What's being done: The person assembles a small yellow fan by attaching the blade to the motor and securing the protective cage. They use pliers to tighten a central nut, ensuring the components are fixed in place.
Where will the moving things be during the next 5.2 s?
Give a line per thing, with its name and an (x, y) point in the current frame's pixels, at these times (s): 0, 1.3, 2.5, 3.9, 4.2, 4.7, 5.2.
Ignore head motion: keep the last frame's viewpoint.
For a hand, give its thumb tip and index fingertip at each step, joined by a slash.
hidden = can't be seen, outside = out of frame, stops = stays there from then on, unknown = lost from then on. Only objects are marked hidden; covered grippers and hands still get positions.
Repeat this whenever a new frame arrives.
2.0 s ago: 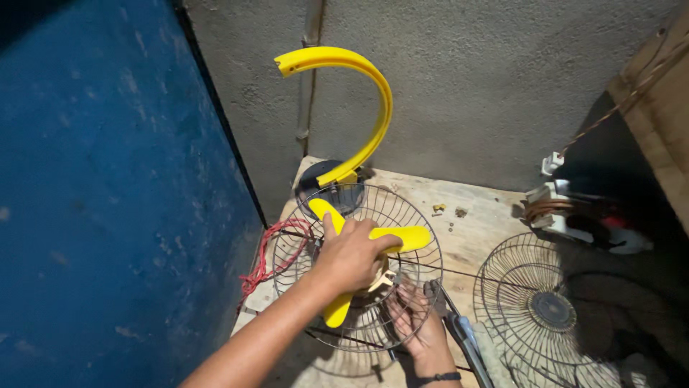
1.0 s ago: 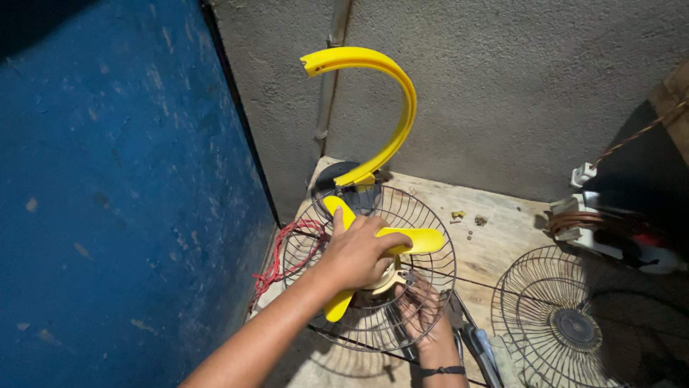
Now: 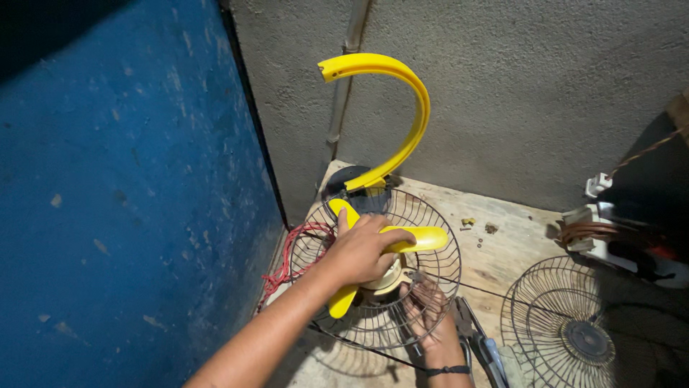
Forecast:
fan motor with yellow three-blade propeller: (374, 254) (385, 262) (385, 254) (383, 264) stops
rear wire fan cage: (376, 269) (383, 276) (383, 274) (381, 277) (385, 280) (385, 277) (382, 275)
small metal nut: (479, 246) (479, 246) (479, 246) hidden (489, 224) hidden hidden
left hand: (394, 260)/(408, 242) (410, 272)/(424, 257) (332, 339)/(387, 299) (309, 321)/(361, 302) (313, 325)/(363, 303) (321, 322)/(368, 302) (321, 323)/(361, 301)
right hand: (418, 288)/(420, 277) (423, 325)/(412, 306) (451, 316)/(413, 298) (483, 232)/(487, 230) (498, 216)/(500, 216) (400, 319)/(394, 308) (387, 313)/(387, 305)

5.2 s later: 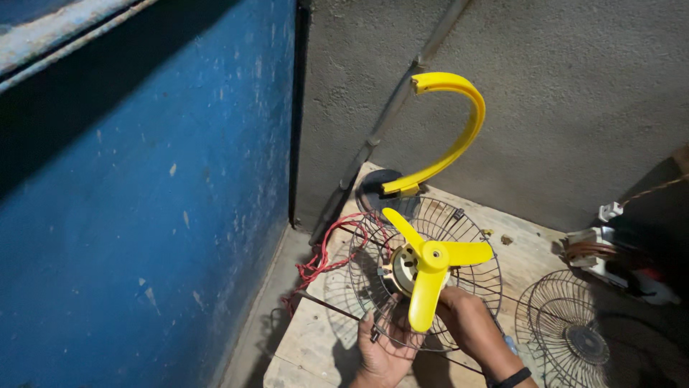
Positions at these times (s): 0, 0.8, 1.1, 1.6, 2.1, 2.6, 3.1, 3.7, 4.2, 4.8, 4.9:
fan motor with yellow three-blade propeller: (428, 261) (430, 264) (429, 263) (426, 263) (429, 264) (429, 263) (428, 263) (421, 239) (434, 231) (456, 241) (458, 239)
rear wire fan cage: (424, 274) (426, 276) (426, 276) (423, 275) (425, 275) (424, 274) (423, 275) (420, 257) (430, 250) (446, 251) (450, 247)
left hand: (366, 313)/(400, 297) (363, 315)/(404, 299) (362, 312)/(403, 299) (358, 315)/(402, 304) (362, 316)/(407, 305) (361, 313)/(404, 303) (358, 314)/(403, 303) (356, 279)/(386, 274) (373, 246)/(413, 261) (398, 251)/(432, 268) (400, 248)/(430, 264)
right hand: (434, 308)/(432, 301) (437, 312)/(428, 297) (438, 311)/(428, 302) (435, 311)/(430, 300) (437, 313)/(433, 304) (435, 310)/(440, 302) (436, 311)/(434, 304) (408, 293)/(411, 242) (448, 271)/(438, 264) (444, 283)/(442, 280) (443, 279)/(450, 284)

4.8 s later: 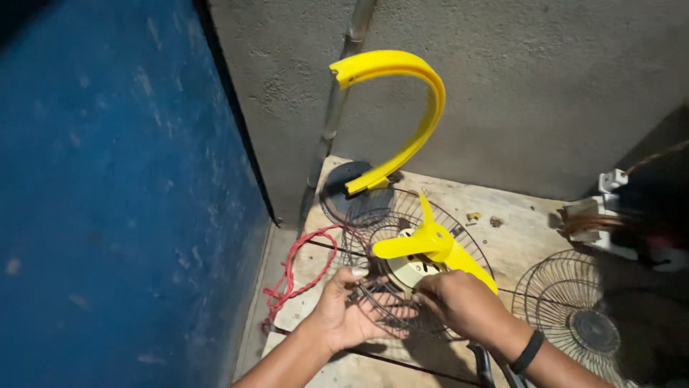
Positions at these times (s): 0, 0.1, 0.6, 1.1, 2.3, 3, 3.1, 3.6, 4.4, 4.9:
fan motor with yellow three-blade propeller: (425, 248) (428, 243) (428, 244) (421, 243) (429, 247) (442, 259) (442, 258) (441, 255) (442, 260) (444, 263)
rear wire fan cage: (415, 263) (420, 257) (420, 254) (412, 254) (418, 259) (430, 268) (429, 267) (430, 264) (430, 270) (431, 272)
left hand: (359, 273)/(402, 283) (362, 268)/(399, 278) (358, 281)/(403, 290) (343, 281)/(389, 281) (356, 288)/(396, 289) (380, 290)/(402, 280) (382, 285)/(406, 280) (379, 288)/(404, 278) (380, 299)/(397, 283) (379, 302)/(397, 285)
right hand: (417, 298)/(416, 292) (416, 292)/(426, 294) (421, 291)/(423, 291) (420, 296)/(417, 285) (427, 299)/(425, 291) (423, 313)/(438, 312) (431, 305)/(435, 304) (425, 300)/(440, 310) (435, 314)/(433, 302) (435, 314)/(434, 307)

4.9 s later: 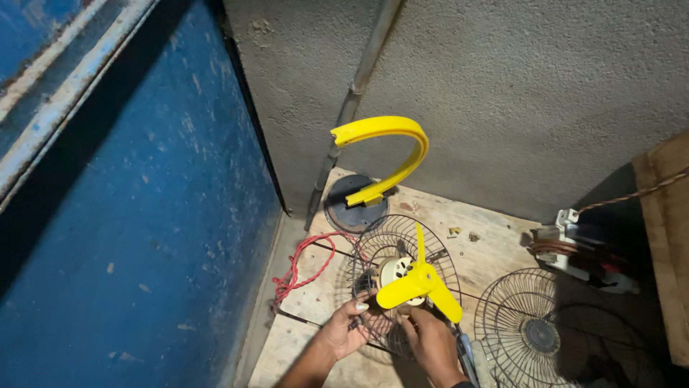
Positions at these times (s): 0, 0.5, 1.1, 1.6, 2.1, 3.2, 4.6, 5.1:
fan motor with yellow three-blade propeller: (416, 279) (421, 285) (416, 279) (406, 272) (409, 272) (407, 272) (402, 288) (372, 291)
rear wire fan cage: (405, 286) (408, 288) (406, 284) (398, 278) (398, 279) (398, 279) (395, 289) (370, 288)
left hand: (361, 306)/(377, 293) (373, 312)/(386, 296) (362, 305)/(377, 291) (346, 296)/(369, 289) (351, 298)/(371, 288) (352, 298)/(368, 287) (336, 322)/(356, 300) (323, 332)/(329, 309)
right hand: (403, 319)/(405, 312) (406, 319)/(412, 318) (405, 313)/(409, 309) (402, 324)/(395, 308) (400, 310)/(405, 311) (399, 315)/(400, 311) (440, 296)/(463, 274) (382, 329)/(395, 294)

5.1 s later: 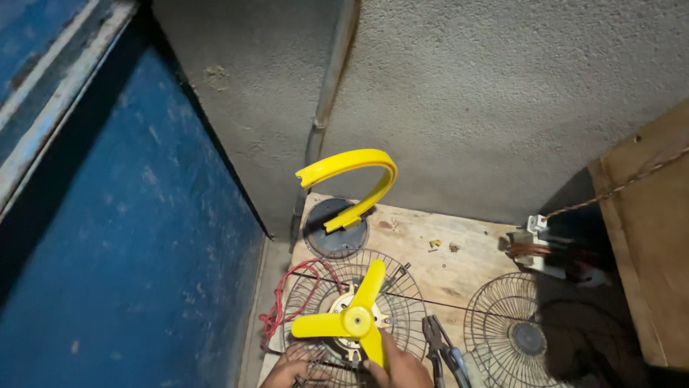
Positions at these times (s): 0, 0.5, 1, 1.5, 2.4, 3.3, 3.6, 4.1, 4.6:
fan motor with yellow three-blade propeller: (356, 321) (371, 332) (359, 315) (369, 290) (373, 308) (364, 317) (367, 322) (358, 333) (336, 331)
rear wire fan cage: (354, 319) (367, 323) (357, 304) (369, 284) (370, 291) (368, 313) (374, 320) (362, 329) (342, 333)
left hand: (311, 369)/(317, 343) (299, 348)/(318, 319) (296, 311)/(322, 292) (388, 302)/(394, 277) (392, 316)/(398, 309) (383, 267)/(374, 246) (388, 274)/(403, 257) (411, 299)/(422, 286) (369, 285)/(354, 249)
right hand: (368, 364)/(379, 324) (447, 324)/(442, 335) (437, 253)/(437, 244) (449, 258)/(453, 251) (455, 239)/(459, 239) (432, 305)/(421, 306) (419, 333)/(409, 324) (409, 344)/(399, 338) (406, 312)/(382, 321)

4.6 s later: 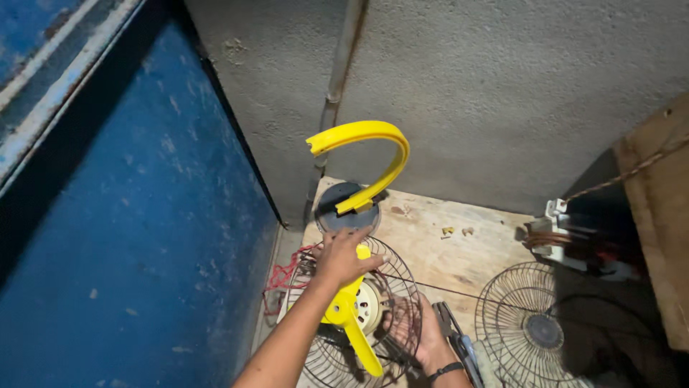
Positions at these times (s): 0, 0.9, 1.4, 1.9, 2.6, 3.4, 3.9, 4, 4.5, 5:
fan motor with yellow three-blade propeller: (349, 308) (375, 306) (382, 307) (381, 308) (381, 303) (387, 300) (387, 307) (388, 306) (389, 298) (392, 298)
rear wire fan cage: (355, 310) (377, 303) (385, 304) (384, 299) (383, 296) (383, 297) (381, 298) (382, 297) (383, 294) (390, 300)
left hand: (383, 263)/(368, 228) (424, 259)/(406, 226) (354, 251)/(343, 236) (337, 272)/(338, 262) (326, 262)/(334, 265) (385, 319)/(392, 273) (380, 323)/(372, 266) (382, 322)/(370, 265) (379, 316)/(366, 269) (333, 270)/(317, 253)
right hand: (420, 294)/(396, 302) (451, 290)/(421, 312) (459, 280)/(429, 297) (447, 278)/(429, 291) (437, 297)/(446, 298) (422, 300)/(435, 297) (419, 290)/(436, 249) (420, 289)/(436, 247) (414, 286)/(409, 281) (448, 299)/(441, 311)

